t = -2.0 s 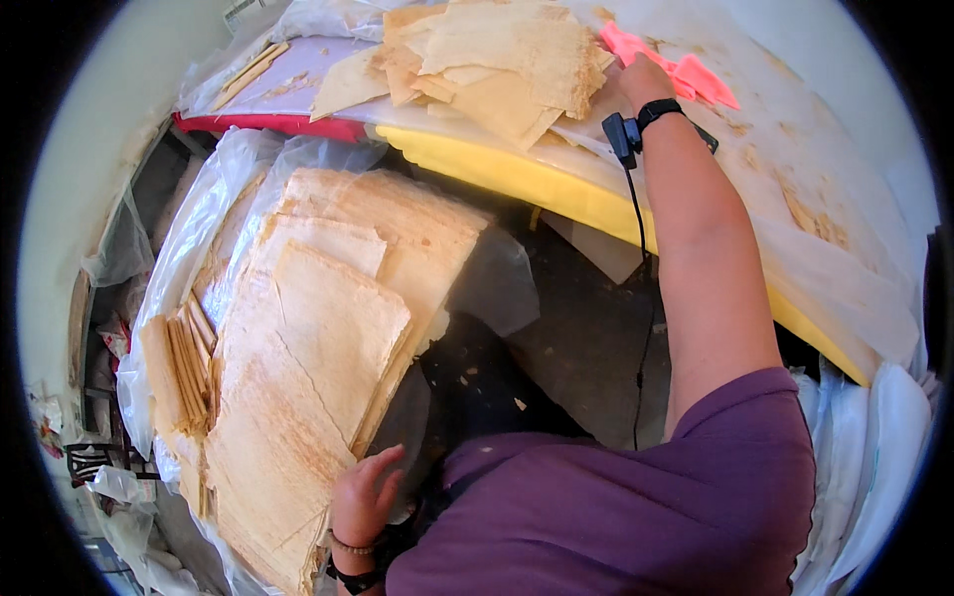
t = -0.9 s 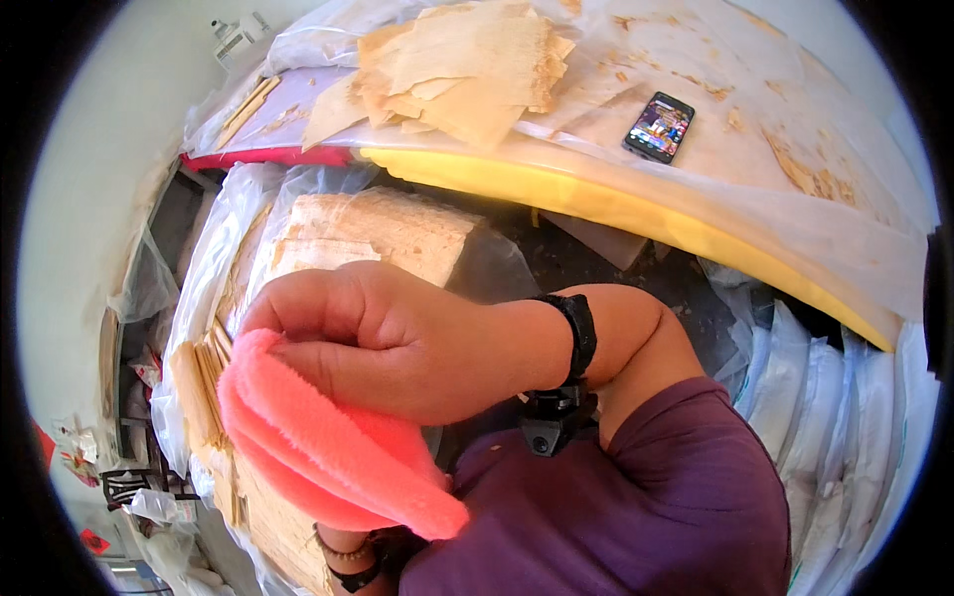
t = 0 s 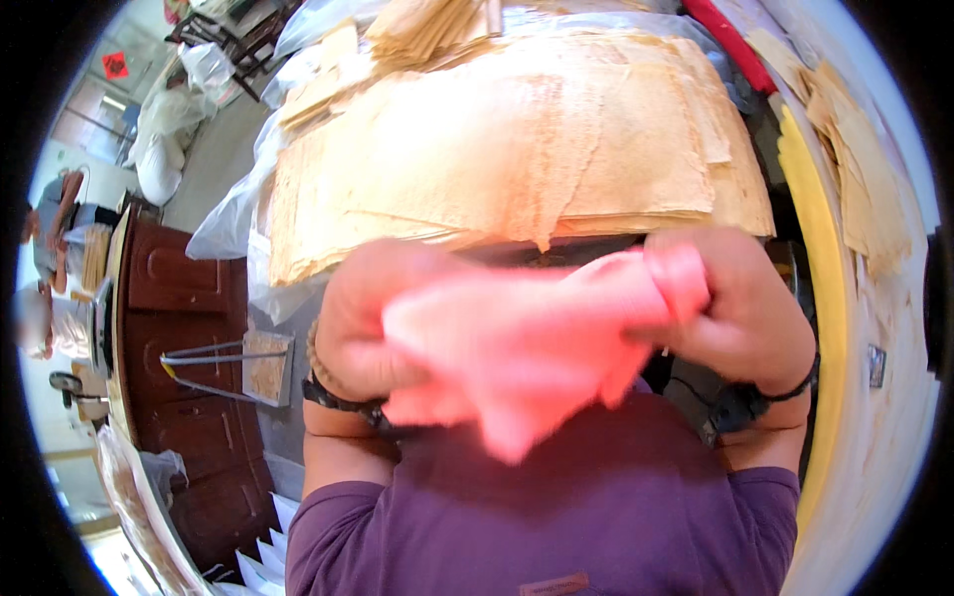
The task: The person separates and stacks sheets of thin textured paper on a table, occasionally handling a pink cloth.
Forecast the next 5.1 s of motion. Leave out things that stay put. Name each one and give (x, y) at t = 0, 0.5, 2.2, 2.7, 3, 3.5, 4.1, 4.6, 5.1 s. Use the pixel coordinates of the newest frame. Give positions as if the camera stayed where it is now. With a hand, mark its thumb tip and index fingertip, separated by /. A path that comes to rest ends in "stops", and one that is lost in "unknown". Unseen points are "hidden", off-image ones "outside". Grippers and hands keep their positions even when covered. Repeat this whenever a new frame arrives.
pink cloth: (529, 343) (461, 416) (258, 559) outside outside (273, 435) (414, 299) stops
torn thin tan sheet: (470, 156) (470, 156) (470, 156) (470, 156) (470, 156) (470, 156) (470, 156) (480, 135) (268, 107)
left hand: (501, 348)/(529, 320) (365, 533)/(368, 520) (428, 443)/(442, 432) (343, 556)/(372, 537) (382, 525)/(414, 514) (225, 463)/(237, 454) (363, 284)/(346, 256) (506, 223)/(510, 178) (221, 151)/(218, 138)
right hand: (633, 329)/(629, 297) (521, 589)/(410, 552) (734, 455)/(594, 461) outside outside (355, 325)/(351, 347) (570, 266)/(557, 254) (569, 230)/(552, 185) (643, 222)/(623, 200)

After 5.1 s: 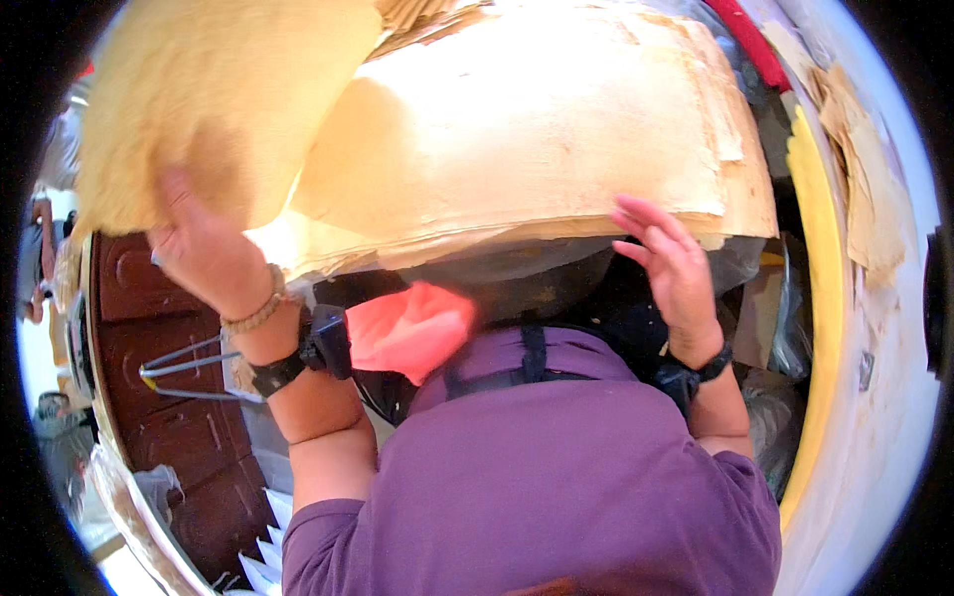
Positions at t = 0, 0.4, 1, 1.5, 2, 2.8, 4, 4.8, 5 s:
torn thin tan sheet: (224, 97) (166, 140) (506, 107) (545, 96) (583, 95) (479, 111) (463, 69) (482, 95) (478, 96)
large thin tan sheet: (552, 127) (552, 127) (552, 127) (552, 127) (705, 155) (679, 155) stops
left hand: (166, 166)/(164, 147) (196, 150)/(158, 116) (547, 183)/(565, 156) (549, 173)/(582, 145) (600, 181)/(609, 142) (583, 114)/(589, 126) (416, 57)/(431, 66) (531, 152)/(526, 166) (539, 162)/(532, 173)
right hand: (652, 226)/(630, 198) (709, 227)/(696, 201) (734, 242)/(717, 217) (739, 241)/(728, 221) (729, 209)/(708, 187) (645, 196)/(647, 174) (576, 161)/(564, 118) (559, 182)/(565, 171) (569, 184)/(568, 180)

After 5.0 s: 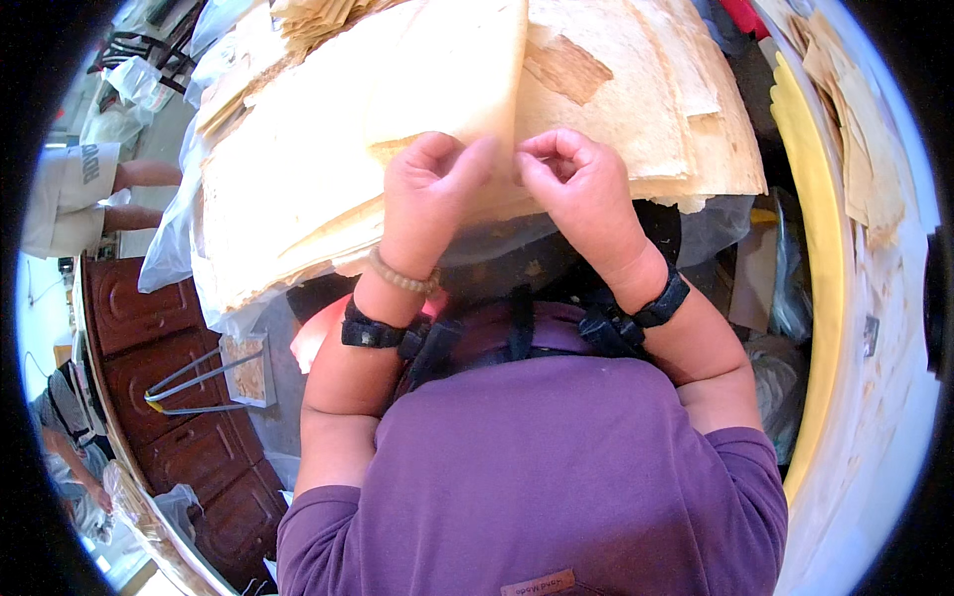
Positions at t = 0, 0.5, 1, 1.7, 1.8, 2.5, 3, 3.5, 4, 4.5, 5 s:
torn thin tan sheet: (410, 82) (406, 79) (395, 71) (387, 75) (389, 72) (388, 75) (366, 113) (372, 119) (368, 106) hidden hidden
large thin tan sheet: (611, 112) (611, 112) (611, 112) (611, 112) (611, 112) (611, 112) (611, 112) (518, 135) (509, 127) (424, 151) (403, 168)
left hand: (485, 141)/(480, 153) (422, 109)/(422, 129) (368, 115)/(376, 114) (357, 113)/(382, 91) (362, 100)/(391, 80) (364, 97)/(376, 78) (497, 148)/(486, 111) (409, 177)/(395, 133) (386, 155)/(388, 140) (439, 140)/(446, 112) (289, 291)/(281, 282)
right hand: (521, 159)/(521, 154) (541, 153)/(532, 158) (539, 131)/(546, 137) (491, 101)/(489, 72) (487, 104)/(485, 79) (477, 104)/(471, 92) (462, 184)/(470, 171) (604, 133)/(549, 148) (656, 118)/(647, 111) (555, 123)/(525, 150) (548, 144)/(524, 176)

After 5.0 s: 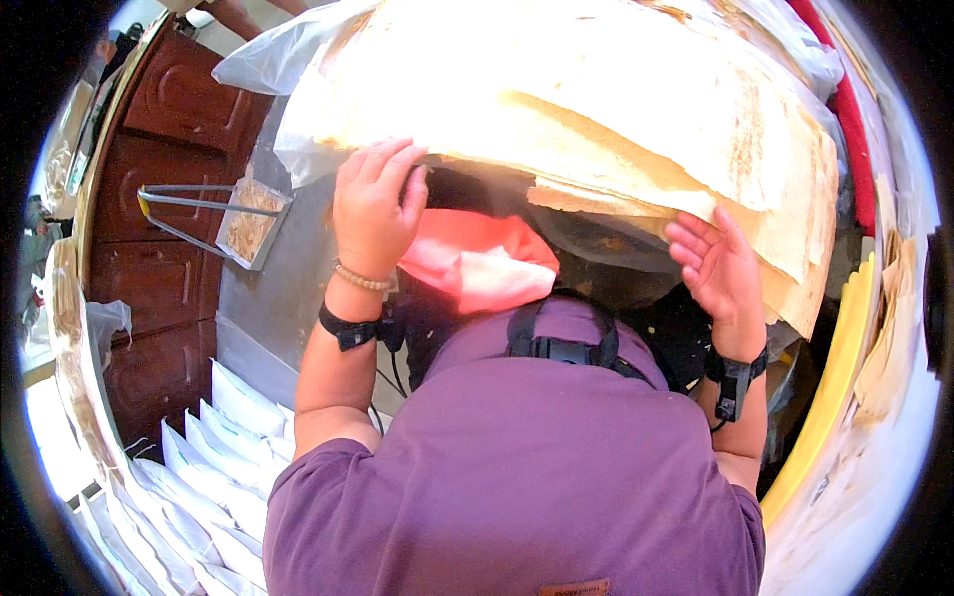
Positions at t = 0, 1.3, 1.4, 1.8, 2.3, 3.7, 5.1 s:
large thin tan sheet: (611, 142) (669, 87) (680, 86) (732, 98) (667, 79) (753, 120) (800, 154)
left hand: (418, 166)/(419, 151) (465, 148)/(493, 122) (529, 126)/(559, 105) (635, 145)/(643, 113) (606, 107)/(591, 84) (585, 103)/(593, 88) (668, 141)/(672, 77)
right hand: (714, 208)/(682, 217) (711, 89)/(708, 71) (723, 93)/(724, 68) (816, 133)/(795, 102) (702, 110)/(670, 81) (844, 183)/(822, 140) (845, 131)/(817, 93)

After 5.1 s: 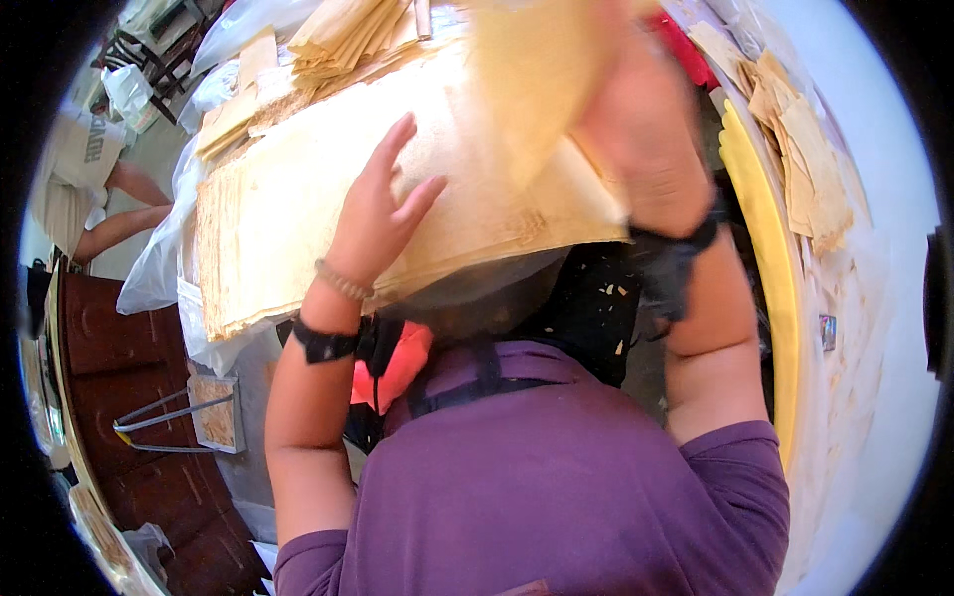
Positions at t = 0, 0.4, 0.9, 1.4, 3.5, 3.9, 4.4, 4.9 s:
large thin tan sheet: (537, 97) (486, 175) (470, 165) (478, 171) (507, 159) (509, 172) (477, 204) (478, 207)
left hand: (439, 177)/(415, 118) (367, 276)/(405, 277) (356, 247)/(372, 239) (359, 245)/(374, 230) (466, 181)/(468, 159) (453, 173)/(463, 148) (407, 278)/(407, 299) (391, 296)/(424, 240)
right hand: (565, 31)/(530, 19) (620, 131)/(609, 151) (631, 98)/(624, 100) (483, 242)/(445, 227) (646, 186)/(642, 182) (617, 216)/(607, 230) (529, 293)/(525, 304) (496, 311)/(490, 318)

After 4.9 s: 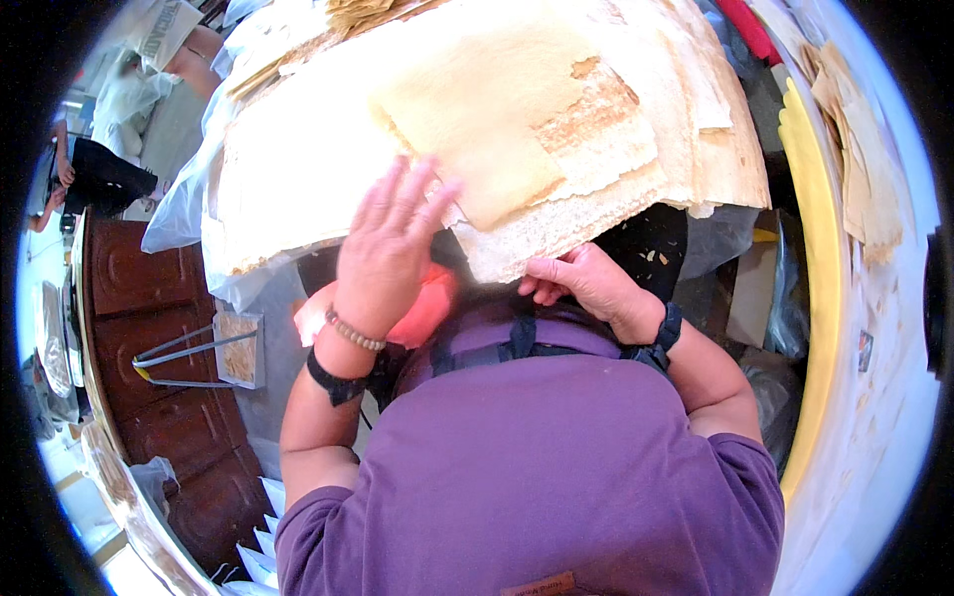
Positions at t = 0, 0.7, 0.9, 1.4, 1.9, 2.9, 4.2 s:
large thin tan sheet: (514, 149) (485, 150) (476, 157) (465, 115) (470, 107) (507, 95) outside
left hand: (414, 235)/(453, 178) (413, 246)/(417, 201) (409, 243)/(418, 210) (401, 165)/(373, 191) (458, 182)/(472, 110) (512, 157)/(494, 85) outside
right hand: (525, 262)/(518, 269) (662, 196)/(643, 137) (613, 197)/(569, 164) (573, 137)/(587, 80) (560, 158)/(525, 119) (566, 73)/(581, 58) (627, 100)/(632, 61)

